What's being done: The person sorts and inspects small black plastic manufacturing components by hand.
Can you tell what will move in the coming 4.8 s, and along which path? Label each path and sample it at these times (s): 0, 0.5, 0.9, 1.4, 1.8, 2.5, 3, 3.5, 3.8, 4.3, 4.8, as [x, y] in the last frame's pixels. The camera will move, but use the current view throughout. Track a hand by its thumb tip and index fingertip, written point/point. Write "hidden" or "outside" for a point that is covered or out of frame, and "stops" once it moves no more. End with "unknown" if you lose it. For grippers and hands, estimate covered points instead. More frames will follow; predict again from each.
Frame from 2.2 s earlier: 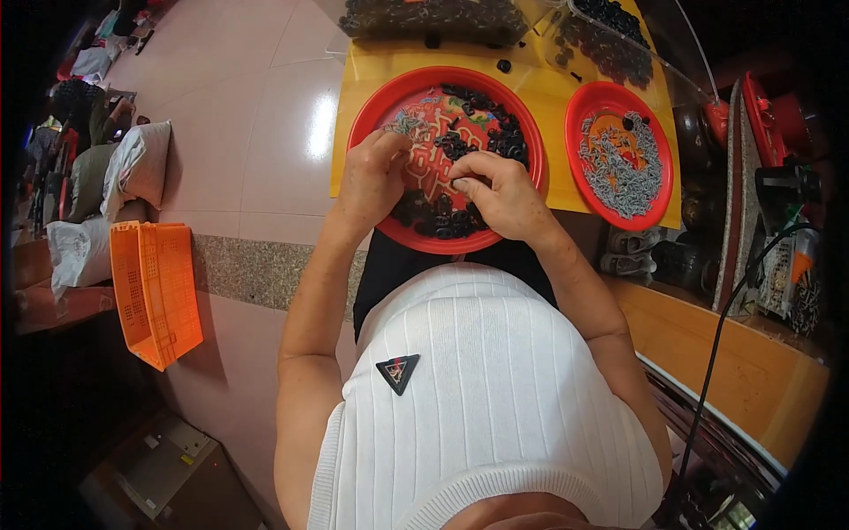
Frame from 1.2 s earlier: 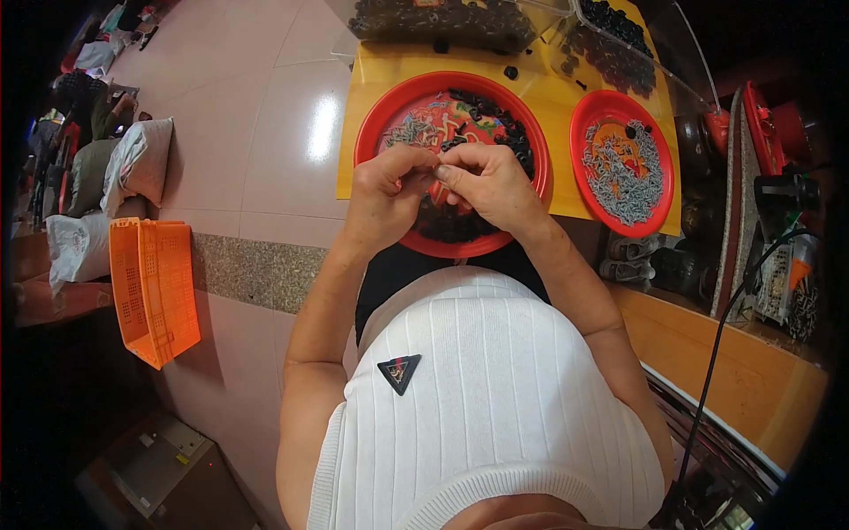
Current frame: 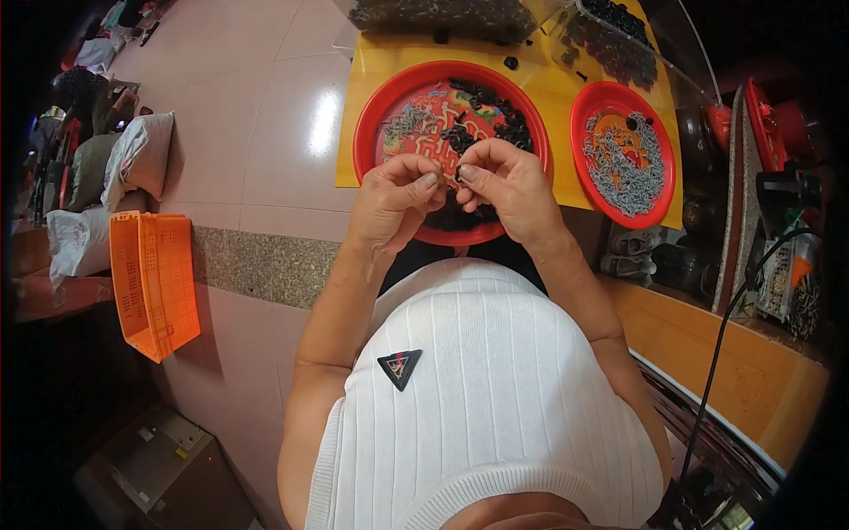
small black plastic insert: [459, 172] [455, 177] [452, 179] [454, 173] [506, 163] [491, 168] [469, 172] [465, 173] stops
left hand: [432, 177]/[433, 170] [431, 176]/[428, 161] [437, 180]/[432, 166] [447, 176]/[444, 161] [411, 210]/[420, 199] [432, 195]/[434, 189] [434, 180]/[439, 158] [437, 180]/[442, 156] [441, 182]/[445, 159] [450, 187]/[451, 161] [450, 187]/[457, 166]
right hand: [465, 169]/[461, 166] [458, 182]/[457, 174] [455, 184]/[457, 179] [460, 174]/[459, 175] [510, 161]/[507, 158] [495, 168]/[493, 166] [475, 173]/[472, 167] [470, 175]/[469, 169] stops

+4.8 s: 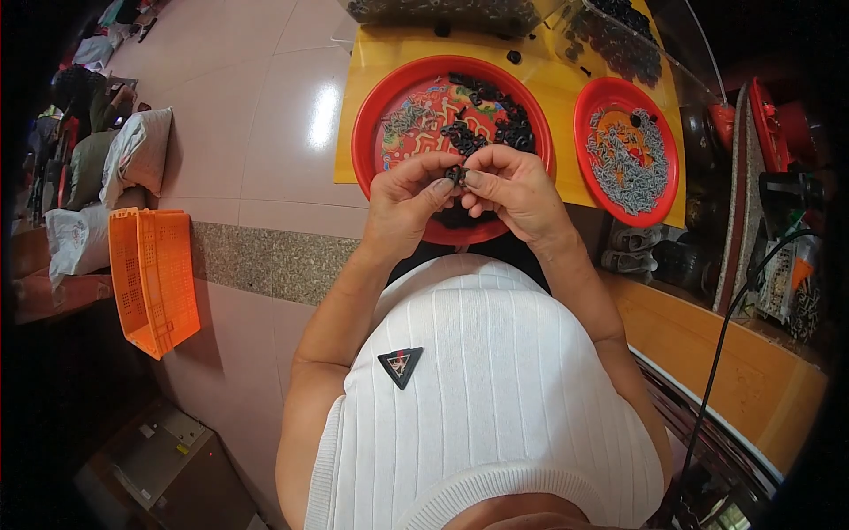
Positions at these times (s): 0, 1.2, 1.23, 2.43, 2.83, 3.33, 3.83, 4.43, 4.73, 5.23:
small metal spring: hidden hidden hidden hidden hidden [395, 160] [375, 161] [378, 160] stops
left hand: [451, 184]/[458, 162] [462, 179]/[466, 151] [463, 180]/[466, 152] [459, 184]/[455, 173] [413, 157]/[417, 154] [392, 162]/[392, 151] [373, 164]/[368, 155] [377, 167]/[370, 156] [374, 166]/[368, 156] [381, 163]/[372, 154]
right hand: [471, 174]/[467, 168] [489, 165]/[476, 165] [489, 165]/[475, 166] [494, 200]/[497, 193] [493, 186]/[493, 179] [479, 182]/[469, 179] [461, 164]/[457, 156] [453, 156]/[447, 150] [446, 142]/[444, 133] [440, 183]/[428, 173]

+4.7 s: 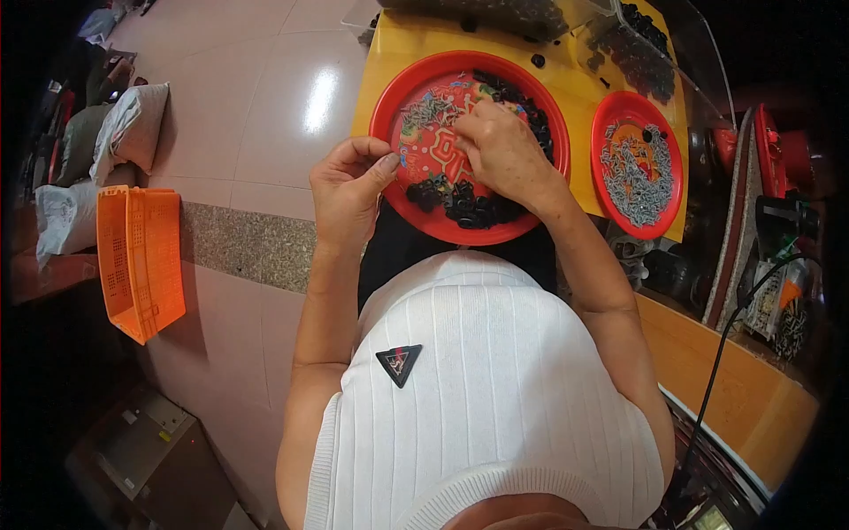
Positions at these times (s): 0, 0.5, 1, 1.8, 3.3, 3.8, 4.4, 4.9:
small black plastic insert: hidden hidden [488, 161] [483, 173] [527, 170] [508, 174] [489, 161] [481, 173]
small metal spring: [398, 152] [403, 150] [452, 152] [470, 167] hidden hidden hidden hidden
left hand: [394, 158]/[388, 147] [402, 155]/[393, 145] [445, 155]/[448, 145] [459, 164]/[467, 164] [457, 207]/[470, 195] [462, 174]/[467, 153] [467, 189]/[471, 165] [459, 176]/[460, 157]
right hand: [466, 139]/[465, 130] [456, 180]/[445, 170] [494, 164]/[484, 154] [489, 178]/[487, 172] [531, 174]/[530, 170] [511, 178]/[509, 175] [498, 165]/[494, 163] [485, 176]/[482, 172]

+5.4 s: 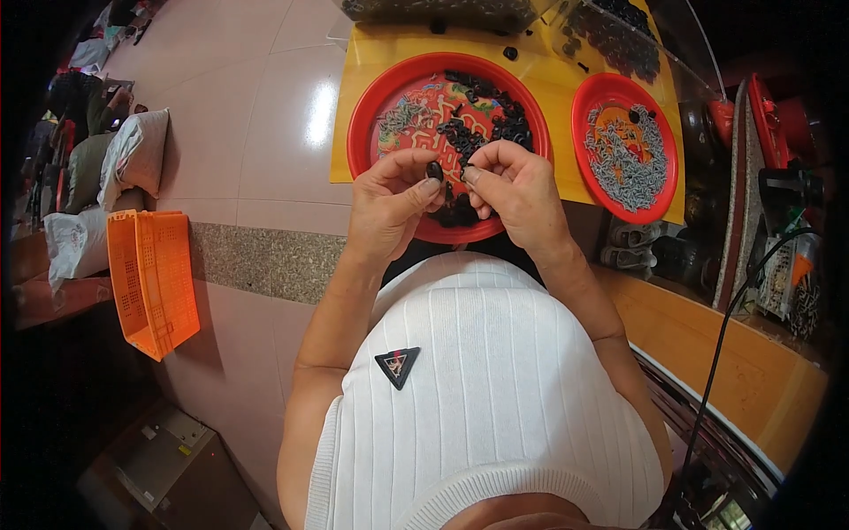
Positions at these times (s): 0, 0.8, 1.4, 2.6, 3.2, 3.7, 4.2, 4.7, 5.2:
small black plastic insert: hidden hidden hidden hidden hidden hidden [453, 177] [475, 171] [471, 184]
left hand: [431, 182]/[431, 154] [445, 190]/[444, 161] [447, 189]/[448, 162] [409, 172]/[404, 142] [389, 172]/[386, 151] [395, 161]/[394, 145] [403, 138]/[406, 133] [388, 139]/[393, 127] [398, 135]/[406, 127]

